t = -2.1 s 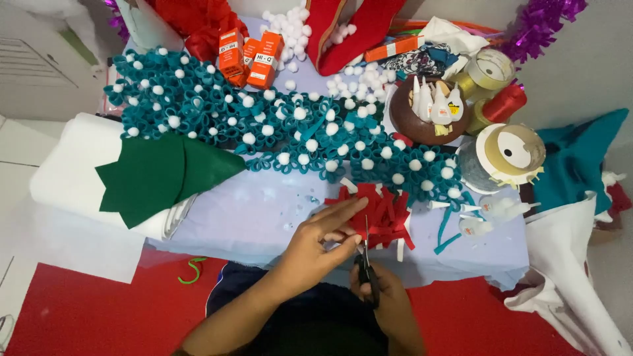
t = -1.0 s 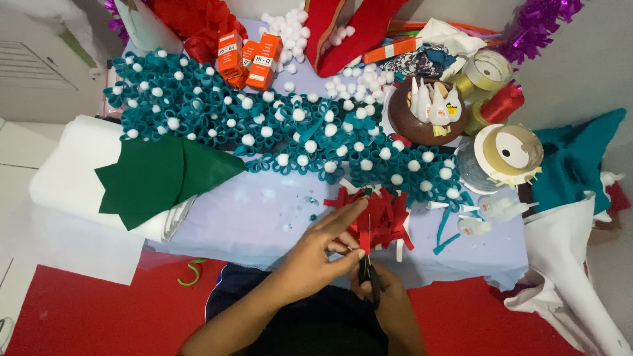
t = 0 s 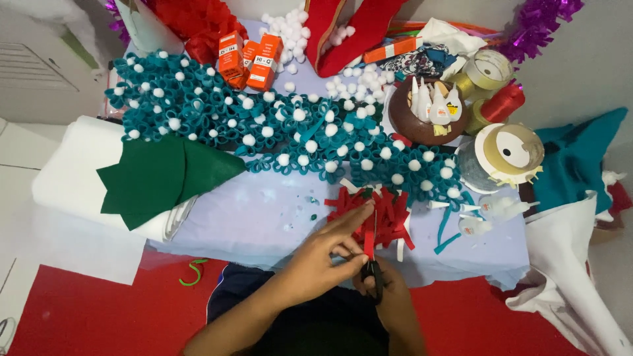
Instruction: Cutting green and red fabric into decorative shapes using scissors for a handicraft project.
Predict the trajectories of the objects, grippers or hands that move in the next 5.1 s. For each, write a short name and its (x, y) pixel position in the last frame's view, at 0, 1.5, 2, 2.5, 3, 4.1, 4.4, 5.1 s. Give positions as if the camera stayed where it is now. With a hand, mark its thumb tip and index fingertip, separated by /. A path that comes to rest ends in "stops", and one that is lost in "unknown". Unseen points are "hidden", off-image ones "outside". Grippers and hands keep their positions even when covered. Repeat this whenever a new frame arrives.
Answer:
black-handled scissors: (373, 259) (387, 230) (416, 241) (360, 254) (379, 255) (386, 249) (405, 244) (405, 248)
square green felt piece: (146, 175) (146, 175) (146, 175) (146, 175) (146, 175) (321, 226) (351, 238) (343, 235)
left hand: (365, 259)/(372, 208) (357, 230)/(360, 194) (360, 234)/(367, 215) (326, 213)/(338, 196) (254, 198)/(265, 186) (289, 217)/(302, 206) (320, 244)/(325, 209) (319, 235)/(330, 218)
right hand: (366, 273)/(356, 282) (413, 235)/(373, 254) (446, 242)/(402, 256) (368, 259)/(344, 274) (407, 269)/(354, 275) (387, 258)/(362, 247) (372, 245)/(378, 226) (370, 254)/(381, 251)

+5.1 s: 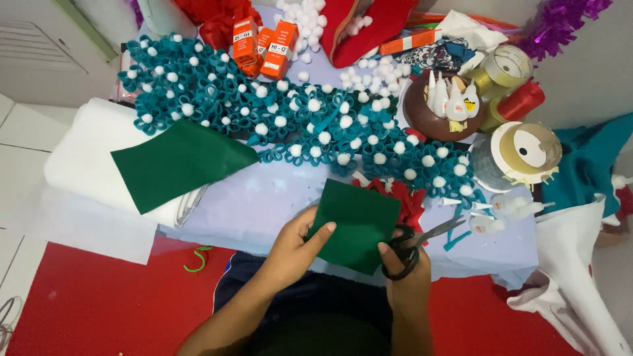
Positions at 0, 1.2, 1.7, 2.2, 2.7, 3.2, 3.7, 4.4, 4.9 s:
black-handled scissors: (415, 241) (397, 253) (426, 245) (419, 253) (434, 252) (434, 251) (443, 248) (418, 240) (402, 248)
square green felt piece: (354, 226) (364, 232) (360, 240) (356, 253) (369, 229) (369, 229) (373, 250) (366, 256) (362, 234)
left hand: (332, 224)/(343, 208) (353, 240)/(369, 222) (351, 254)/(368, 243) (346, 263)/(359, 224) (350, 239)/(344, 203) (347, 244)/(324, 186) (336, 263)/(367, 259) (366, 258)/(375, 246) (362, 240)/(362, 209)
right hand: (380, 246)/(391, 243) (367, 260)/(367, 242) (395, 249)/(396, 234) (387, 254)/(394, 243) (406, 240)/(411, 241) (406, 241)/(403, 241) (411, 241)/(413, 230) (398, 237)/(393, 228) (368, 246)/(367, 229)

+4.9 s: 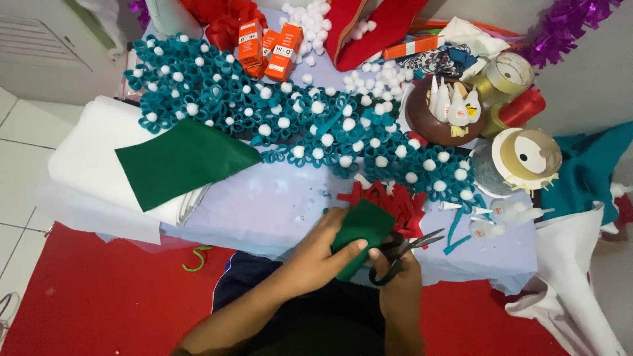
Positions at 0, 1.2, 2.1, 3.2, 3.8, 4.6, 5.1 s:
black-handled scissors: (403, 249) (396, 256) (425, 265) (382, 280) (433, 274) (376, 296) (359, 275)
square green felt piece: (362, 235) (354, 256) (365, 253) (354, 222) (371, 248) (355, 216) (364, 221)
left hand: (363, 241)/(363, 210) (343, 237)/(341, 218) (344, 260)/(352, 236) (331, 227)/(327, 194) (340, 247)/(344, 239) (340, 228)/(343, 211) (348, 234)/(349, 218)
right hand: (368, 247)/(368, 231) (368, 253)/(371, 256) (395, 259)/(397, 239) (390, 262)/(370, 260) (389, 258)/(402, 269) (371, 289)/(355, 288) (349, 292)/(335, 286)

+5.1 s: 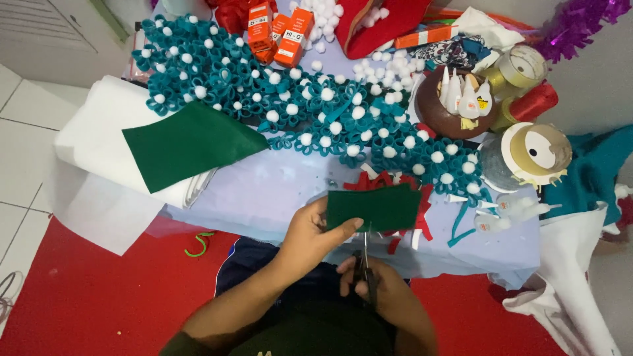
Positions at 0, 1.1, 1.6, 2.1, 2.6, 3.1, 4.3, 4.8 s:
black-handled scissors: (365, 263) (365, 256) (364, 254) (360, 276) (383, 269) (407, 253) (441, 279) (384, 255)
square green felt piece: (373, 209) (370, 198) (369, 197) (356, 216) (344, 217) (369, 197) (395, 228) (376, 217)
left hand: (357, 221)/(358, 206) (355, 220)/(356, 201) (351, 217)/(353, 198) (353, 268)/(378, 248) (355, 225)/(367, 202) (343, 217)/(345, 166) (364, 222)/(357, 239) (363, 221)/(374, 223)
right hand: (355, 279)/(340, 273) (351, 272)/(344, 275) (350, 271)/(346, 275) (357, 296)/(353, 304) (403, 277)/(375, 309) (432, 258)/(415, 295) (424, 273)/(429, 258) (372, 241)/(385, 224)

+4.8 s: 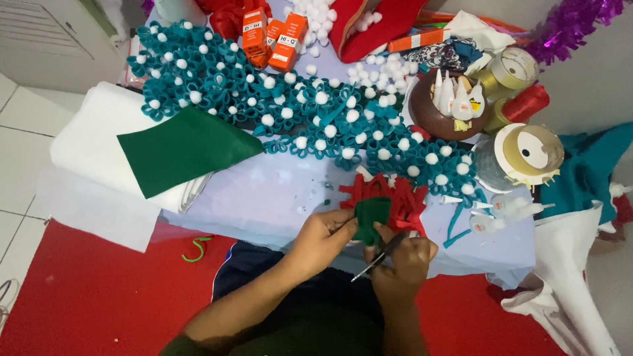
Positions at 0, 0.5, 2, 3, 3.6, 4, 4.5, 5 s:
black-handled scissors: (381, 257) (378, 261) (420, 238) (379, 269) (378, 265) (383, 252) (381, 257) (382, 265)
square green felt piece: (372, 220) (372, 218) (374, 239) (347, 188) (360, 199) (360, 200) (361, 202) (362, 205)
left hand: (358, 223)/(370, 225) (357, 214)/(351, 234) (362, 228)/(351, 248) (342, 192)/(327, 205) (354, 202)/(354, 202) (355, 205)/(358, 187) stops
right hand: (368, 243)/(381, 226) (363, 246)/(375, 228) (386, 236)/(388, 229) (408, 278)/(347, 292) (409, 276)/(349, 297) (410, 263)/(371, 266) (399, 274)/(361, 291) (397, 282)/(365, 300)

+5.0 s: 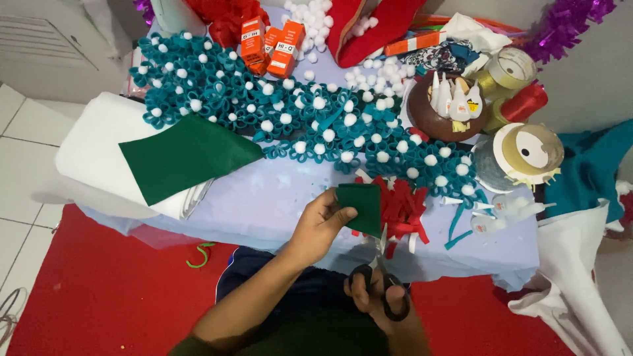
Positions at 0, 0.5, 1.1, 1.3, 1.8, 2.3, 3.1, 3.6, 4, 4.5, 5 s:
square green felt piece: (360, 208) (355, 201) (354, 205) (355, 206) (356, 213) (358, 225) (358, 233) (360, 230) (359, 236) (362, 232) (358, 226)
left hand: (353, 209)/(357, 195) (349, 204)/(354, 188) (349, 207)/(354, 189) (351, 209)/(355, 194) (352, 214)/(353, 203) (353, 226)/(354, 218) (353, 234)/(354, 222) (354, 229)/(355, 222) (351, 237)/(357, 224) (354, 233)/(358, 226) (350, 225)/(355, 216)
right hand: (396, 283)/(365, 301) (388, 288)/(356, 303) (383, 289)/(367, 309) (379, 291)/(363, 308) (377, 295)/(364, 313) (387, 298)/(361, 310) (386, 299)/(360, 308) (388, 298)/(367, 308) (391, 299)/(364, 309) (389, 296)/(367, 309) (403, 289)/(372, 308)

